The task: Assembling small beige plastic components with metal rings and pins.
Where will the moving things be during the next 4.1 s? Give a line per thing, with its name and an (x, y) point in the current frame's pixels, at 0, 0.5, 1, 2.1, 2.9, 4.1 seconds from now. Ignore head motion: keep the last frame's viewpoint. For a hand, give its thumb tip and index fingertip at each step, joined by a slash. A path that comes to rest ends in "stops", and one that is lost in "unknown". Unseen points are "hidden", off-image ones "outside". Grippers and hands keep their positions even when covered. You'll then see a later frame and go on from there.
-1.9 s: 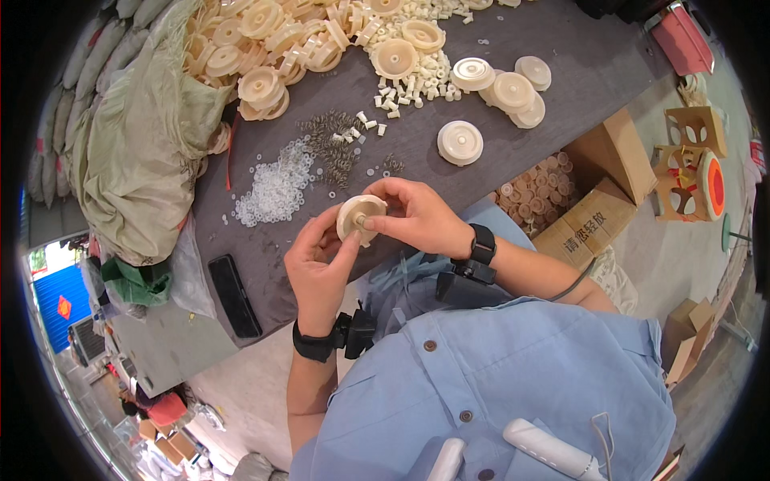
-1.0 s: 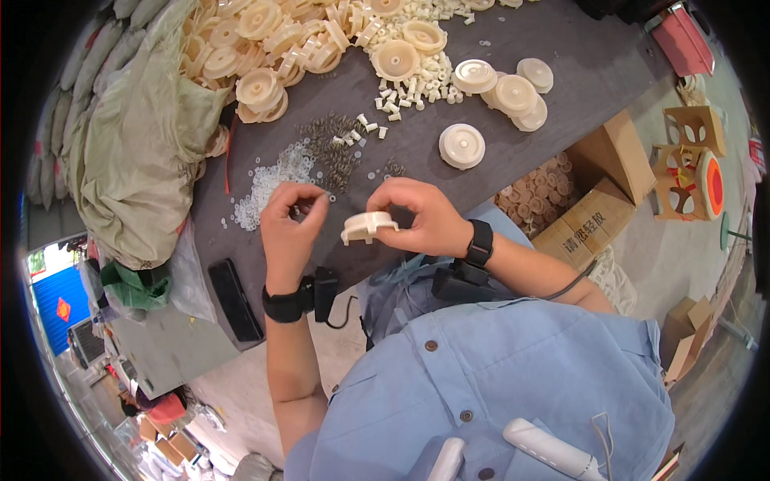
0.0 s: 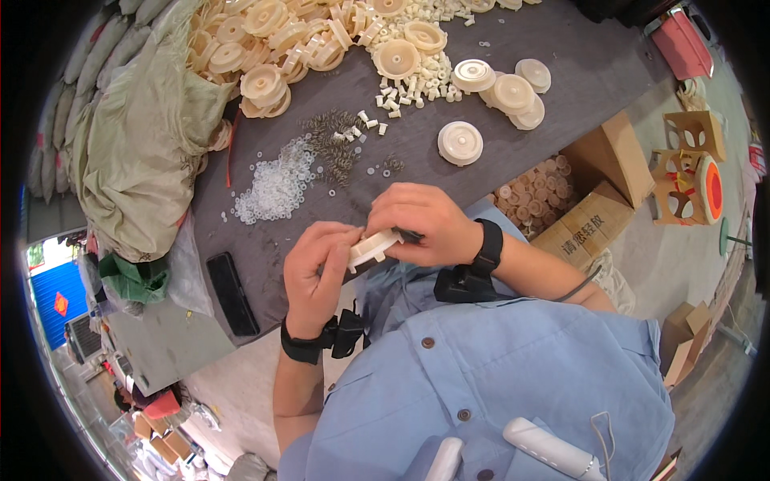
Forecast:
beige round plastic lid: (373, 248) (382, 260) (383, 254) (532, 65) (537, 73) (537, 73)
beige round plastic lid: (261, 84) (261, 84) (261, 84) (295, 135) (370, 205) (370, 205)
small white plastic pin: hidden hidden hidden hidden (395, 159) (359, 190)
left hand: (347, 247)/(356, 235) (362, 269)/(362, 252) (360, 260)/(363, 239) (291, 168)/(282, 143) (334, 194)/(326, 181) (337, 196)/(342, 188)
right hand: (387, 245)/(375, 231) (389, 249)/(380, 240) (391, 251)/(386, 238) (518, 63)/(537, 37) (395, 146)/(390, 150) (370, 173)/(358, 182)

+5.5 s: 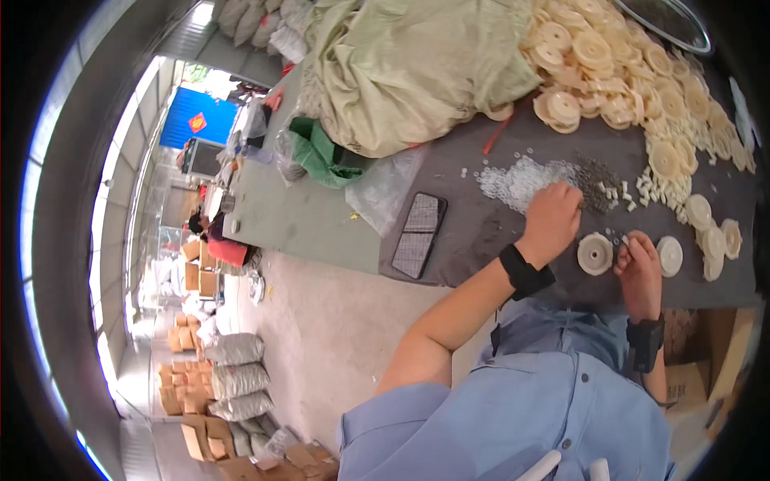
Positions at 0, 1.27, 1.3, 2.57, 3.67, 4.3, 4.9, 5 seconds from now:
small white plastic pin: (626, 240) (598, 200) (597, 201) (597, 188) (611, 231) (594, 252) (590, 261) hidden
small metal coil spring: hidden (589, 197) (586, 197) (593, 184) (607, 227) (590, 251) (588, 260) hidden
left hand: (573, 208)/(572, 201) (580, 198)/(580, 192) (577, 196)/(577, 190) (568, 189)/(569, 176) (578, 237)/(571, 229) (581, 251)/(575, 247) (579, 265)/(574, 261) (582, 272)/(577, 269)
right hand: (632, 238)/(627, 234) (598, 210)/(596, 197) (594, 211)/(592, 196) (596, 195)/(593, 186) (617, 234)/(607, 227) (601, 258)/(594, 251) (594, 265)/(593, 246) (591, 267)/(587, 254)

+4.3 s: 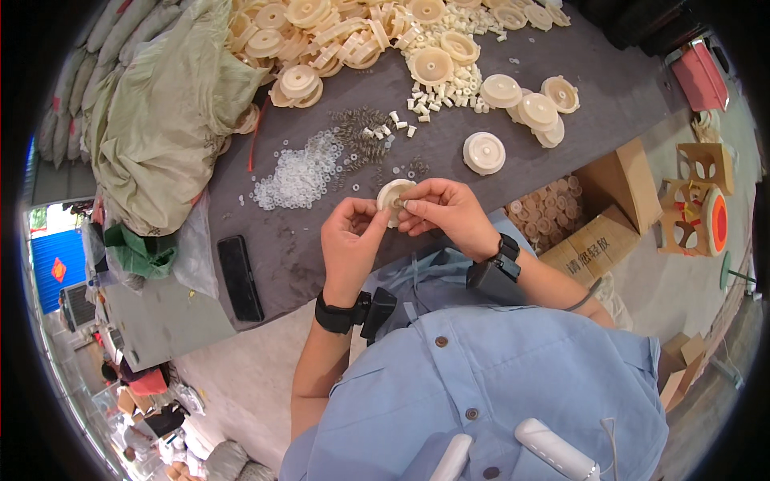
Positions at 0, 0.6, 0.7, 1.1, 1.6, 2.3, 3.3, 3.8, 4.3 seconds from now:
beige round plastic lid: (397, 201) (399, 214) (405, 215) (412, 205) (397, 225) (407, 220) (396, 246) (398, 254) (405, 261)
left hand: (386, 210)/(378, 210) (386, 228)/(377, 227) (394, 231)/(386, 233) (308, 213)/(306, 210) (309, 207)/(306, 205) (329, 203)/(325, 200) (382, 238)/(385, 232) (377, 251)/(386, 241) (387, 259)/(390, 234)
right hand: (411, 205)/(402, 201) (404, 217)/(397, 197) (401, 221)/(394, 209) (412, 205)/(404, 194) (400, 230)/(395, 213) (416, 217)/(411, 202) (416, 243)/(402, 228) (409, 255)/(396, 242) (415, 259)/(401, 248)

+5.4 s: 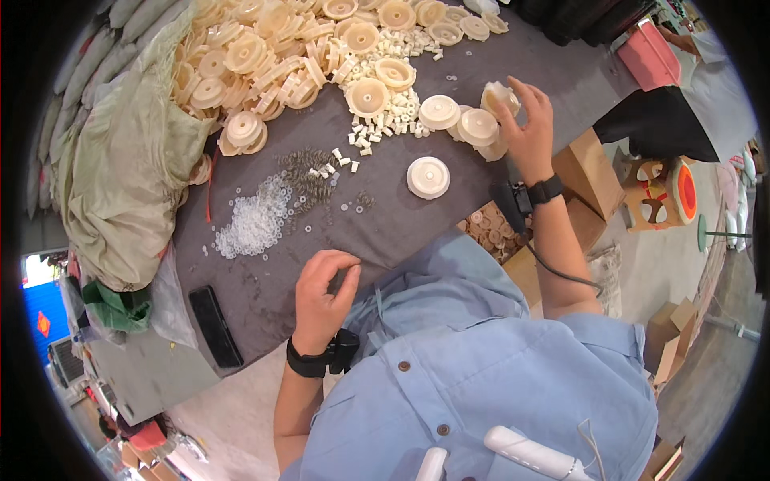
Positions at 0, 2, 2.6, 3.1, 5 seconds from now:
left hand: (352, 269)/(352, 263) outside (315, 454)/(274, 458) (349, 460)/(329, 462) unknown
right hand: (502, 104)/(511, 81) (362, 242)/(363, 236) (366, 240)/(364, 233) stops

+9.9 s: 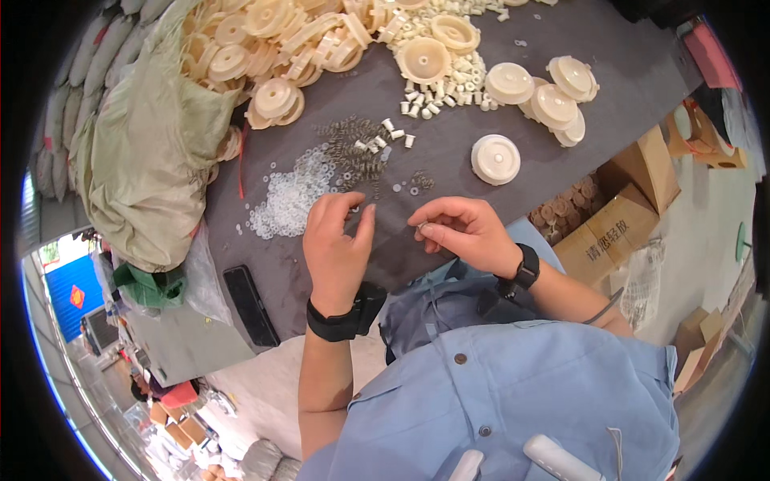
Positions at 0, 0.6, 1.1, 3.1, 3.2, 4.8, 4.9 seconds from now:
small white plastic pin: (421, 226) (411, 221) (405, 248) (424, 201) (428, 201) (418, 210) (419, 207)
small metal coil spring: (357, 208) (398, 226) (399, 247) hidden hidden hidden hidden
left hand: (368, 210)/(359, 200) (391, 235)/(391, 220) (395, 253)/(378, 220) (316, 226)/(305, 219) (316, 226)/(305, 220) (320, 231)/(309, 228) (320, 231)/(309, 228)
right hand: (426, 229)/(413, 221) (426, 220)/(407, 217) (418, 241)/(404, 241) (440, 203)/(430, 197) (442, 204)/(431, 198) (426, 217)/(417, 210) (426, 217)/(417, 210)

